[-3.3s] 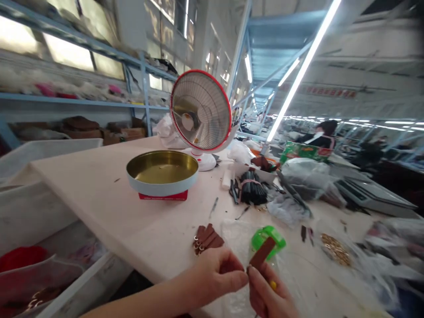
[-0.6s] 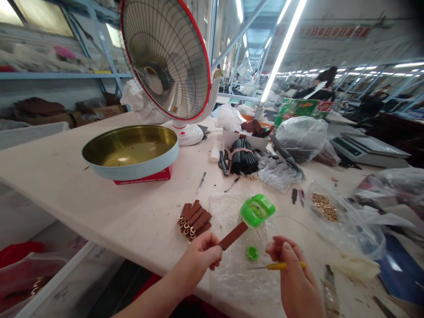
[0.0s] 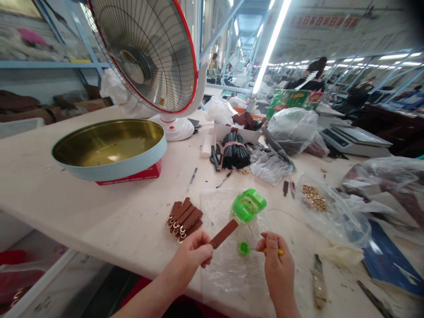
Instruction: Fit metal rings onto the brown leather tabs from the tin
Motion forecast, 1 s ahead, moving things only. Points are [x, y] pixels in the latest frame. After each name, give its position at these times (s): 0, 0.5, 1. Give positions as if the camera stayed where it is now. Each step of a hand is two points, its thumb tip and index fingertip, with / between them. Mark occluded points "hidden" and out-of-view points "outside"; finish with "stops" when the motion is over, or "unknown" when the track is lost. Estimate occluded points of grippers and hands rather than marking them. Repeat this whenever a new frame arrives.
brown leather tab: [224, 234] [242, 259] [233, 272]
yellow-handled awl: [272, 252] [294, 295] outside
left hand: [212, 251]/[207, 251] [233, 287]/[221, 286] [212, 298]/[208, 294]
right hand: [274, 237]/[265, 239] [320, 270]/[294, 270] [302, 289]/[280, 285]

